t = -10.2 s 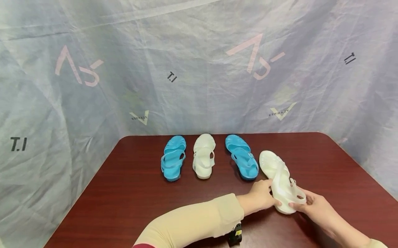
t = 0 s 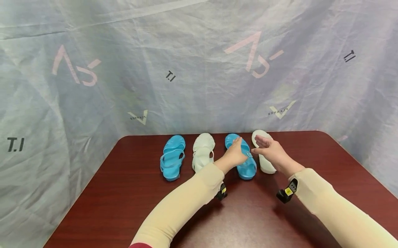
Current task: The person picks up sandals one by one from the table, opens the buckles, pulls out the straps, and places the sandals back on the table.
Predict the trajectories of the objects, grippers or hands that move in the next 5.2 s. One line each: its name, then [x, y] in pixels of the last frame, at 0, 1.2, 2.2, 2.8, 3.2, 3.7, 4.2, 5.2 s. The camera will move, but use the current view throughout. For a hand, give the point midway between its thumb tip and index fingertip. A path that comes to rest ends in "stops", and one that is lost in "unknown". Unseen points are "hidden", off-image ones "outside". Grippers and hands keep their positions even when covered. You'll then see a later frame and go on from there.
blue sandal: [245, 153] [240, 156] [235, 159] [235, 163] [235, 164] [235, 165] [236, 167] [236, 172]
left hand: [245, 146] [238, 158] [232, 162] [232, 166] [233, 167] [233, 169] [234, 171] [234, 178]
right hand: [255, 142] [249, 157] [243, 160] [242, 164] [243, 165] [242, 167] [243, 170] [244, 174]

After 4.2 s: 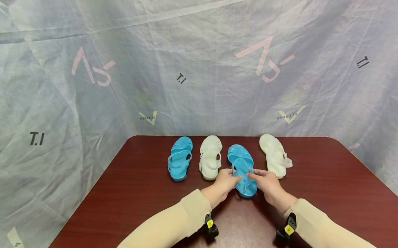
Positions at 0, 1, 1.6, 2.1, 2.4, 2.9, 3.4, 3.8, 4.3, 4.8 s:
blue sandal: [243, 170] [243, 175] [243, 178] [244, 180] stops
left hand: [241, 174] [241, 181] [241, 184] [242, 186] [242, 188] [239, 179] [254, 178] [255, 182] stops
right hand: [250, 173] [251, 178] [252, 180] [251, 184] [251, 185] [252, 184] [257, 188] [258, 191] [259, 190] [260, 187]

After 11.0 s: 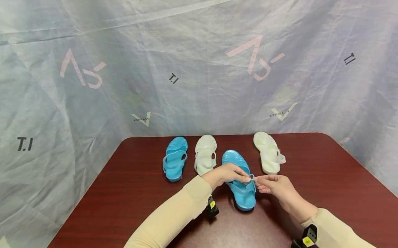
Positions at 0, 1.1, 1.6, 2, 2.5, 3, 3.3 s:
right hand: [255, 180] [252, 175] [254, 176] [253, 176] [251, 173] [253, 171] [253, 170]

